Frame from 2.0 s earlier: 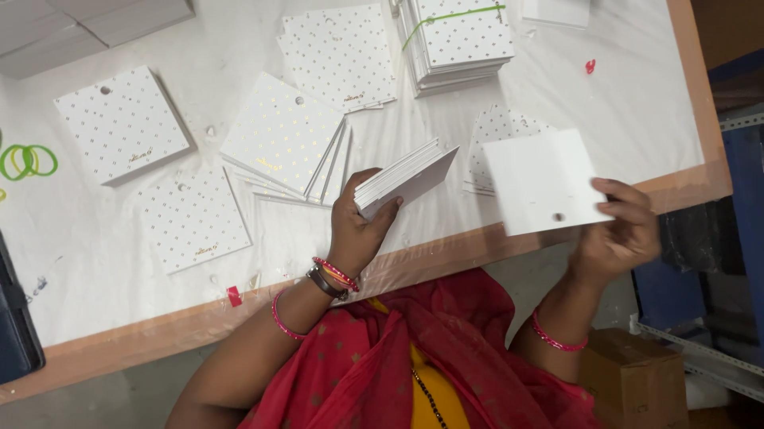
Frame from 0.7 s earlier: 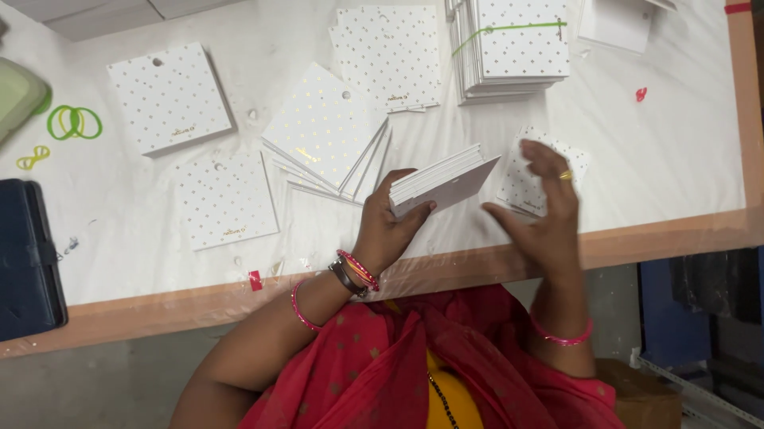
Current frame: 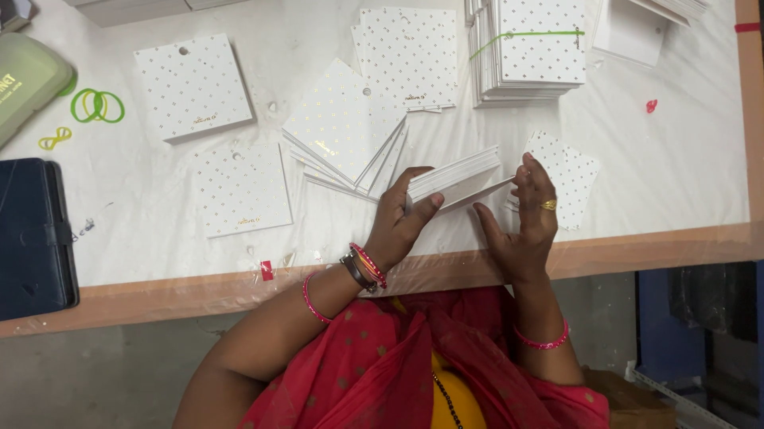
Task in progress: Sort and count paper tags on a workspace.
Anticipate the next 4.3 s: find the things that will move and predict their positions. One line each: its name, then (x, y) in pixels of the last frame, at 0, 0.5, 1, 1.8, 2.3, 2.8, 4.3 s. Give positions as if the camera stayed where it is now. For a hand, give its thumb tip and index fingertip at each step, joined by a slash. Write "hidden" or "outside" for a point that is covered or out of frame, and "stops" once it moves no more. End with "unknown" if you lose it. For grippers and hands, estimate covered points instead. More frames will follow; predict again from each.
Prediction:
white dotted paper tag: (476, 195) (480, 195) (483, 195) (486, 212) (552, 217) (578, 175) (568, 168)
left hand: (440, 198)/(436, 174) (445, 208)/(441, 179) (447, 213)/(442, 180) (450, 213)/(444, 179) (444, 202)/(438, 176) (443, 200)/(435, 172) (452, 212)/(440, 174)
right hand: (477, 203)/(519, 166) (470, 215)/(526, 175) (468, 215)/(521, 177) (469, 228)/(506, 198) (591, 246)/(588, 252) (606, 174)/(613, 156) (495, 203)/(528, 179)

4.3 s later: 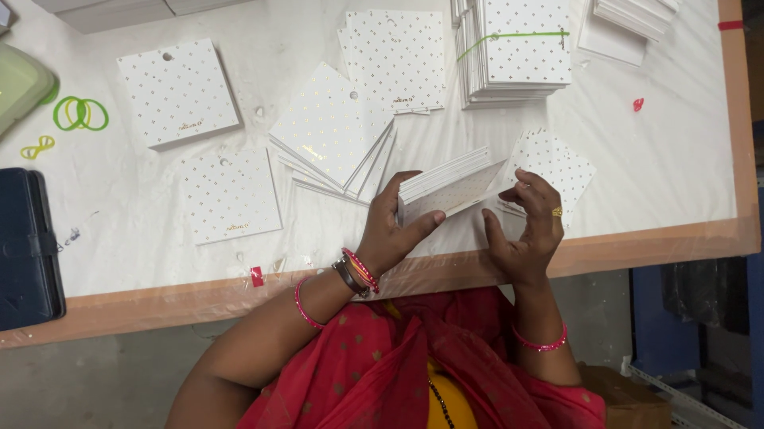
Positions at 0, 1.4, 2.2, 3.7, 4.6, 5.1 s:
white dotted paper tag: (460, 205) (459, 196) (509, 220) (556, 170) (556, 170) hidden
white dotted paper tag: hidden hidden hidden hidden (535, 220) (563, 168)
left hand: (441, 216)/(429, 177) (429, 210)/(426, 179) (425, 209)/(427, 176) (434, 215)/(429, 177) (423, 208)/(427, 171) (432, 208)/(432, 173)
right hand: (485, 205)/(517, 182) (474, 215)/(507, 153) (573, 234)/(572, 248) (457, 211)/(500, 166) (591, 220)/(597, 219) (509, 196)/(555, 149)

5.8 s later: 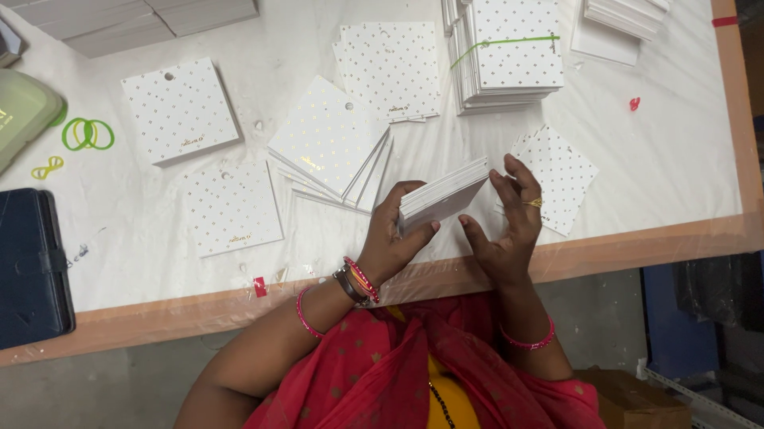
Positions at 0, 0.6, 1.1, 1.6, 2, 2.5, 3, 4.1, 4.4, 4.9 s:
stack of white dotted tags: (445, 195) (446, 193) (446, 192) (444, 180) (439, 183) (429, 180) (429, 182) (433, 182) (437, 183) (445, 186)
white dotted paper tag: hidden (456, 225) (445, 218) (457, 240) (458, 230) (576, 187) (568, 202) (572, 187) stops
left hand: (435, 224)/(428, 189) (444, 232)/(434, 184) (448, 236)/(434, 179) (437, 213)/(425, 166) (434, 212)/(423, 172) (422, 203)/(414, 170) (420, 204)/(414, 172) (438, 213)/(423, 171) (440, 217)/(424, 170) (447, 229)/(429, 167)
right hand: (458, 215)/(492, 172) (488, 220)/(506, 203) (474, 209)/(497, 192) (489, 221)/(503, 205) (482, 220)/(491, 207) (598, 222)/(586, 234) (606, 204)/(624, 196) (433, 219)/(466, 165) (423, 219)/(465, 171) (405, 216)/(493, 167)

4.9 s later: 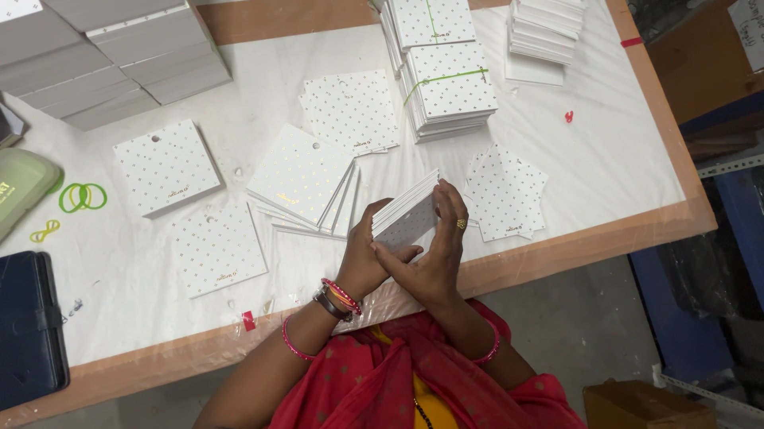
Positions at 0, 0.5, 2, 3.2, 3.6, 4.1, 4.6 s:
left hand: (418, 252)/(392, 200) (426, 260)/(399, 203) (391, 240)/(383, 204) stops
right hand: (376, 245)/(437, 188) (386, 252)/(445, 195) (464, 199)/(534, 163) (473, 219)/(523, 135) (495, 239)/(501, 140) (495, 231)/(461, 161) (457, 241)/(442, 169)

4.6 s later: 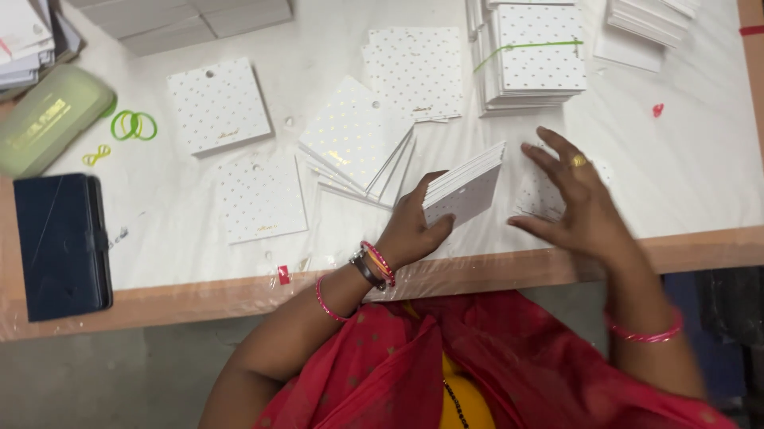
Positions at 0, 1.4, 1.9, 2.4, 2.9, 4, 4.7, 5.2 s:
stack of white dotted tags: (463, 191) (477, 200) (466, 192) (455, 186) (466, 185) (474, 209) (478, 200) (479, 199)
white dotted paper tag: hidden (487, 212) (562, 231) (632, 198) (584, 174) stops
left hand: (449, 216)/(447, 173) (470, 256)/(477, 182) (472, 252)/(462, 172) (445, 214)/(441, 173) (461, 223)/(455, 173) (447, 205)/(463, 196) (452, 211)/(460, 186) (453, 211)/(460, 183)
right hand: (515, 232)/(520, 151) (451, 248)/(530, 190) (550, 267)/(614, 196) (634, 214)/(663, 169) (497, 198)/(549, 149) (516, 204)/(516, 190) (517, 203)/(532, 176) (502, 211)/(540, 173)

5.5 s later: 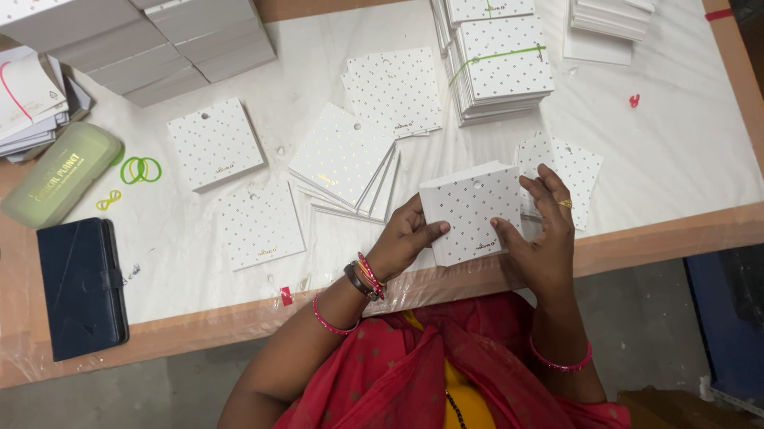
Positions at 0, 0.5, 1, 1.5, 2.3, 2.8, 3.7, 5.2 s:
stack of white dotted tags: (470, 212) (471, 216) (461, 210) (462, 212) (465, 215) (462, 209) (450, 204) (506, 265)
white dotted paper tag: (475, 217) (489, 225) (598, 168) (572, 173) (554, 166) (554, 166) (554, 166) hidden
white dotted paper tag: hidden hidden (464, 213) (465, 216) (469, 219) (471, 216) (576, 187) (519, 189)
left hand: (446, 226)/(450, 198) (443, 221)/(448, 196) (433, 214)/(438, 188) (433, 213)/(440, 188) (439, 219)/(442, 192) (437, 218)/(436, 187) (423, 206)/(423, 178) (484, 283)/(509, 278)
right hand: (494, 221)/(519, 181) (525, 206)/(539, 197) (619, 209)/(606, 223) (603, 167)/(611, 156) (493, 249)/(514, 172) (490, 237)/(520, 174) (640, 181)/(650, 183) (496, 254)/(500, 243)

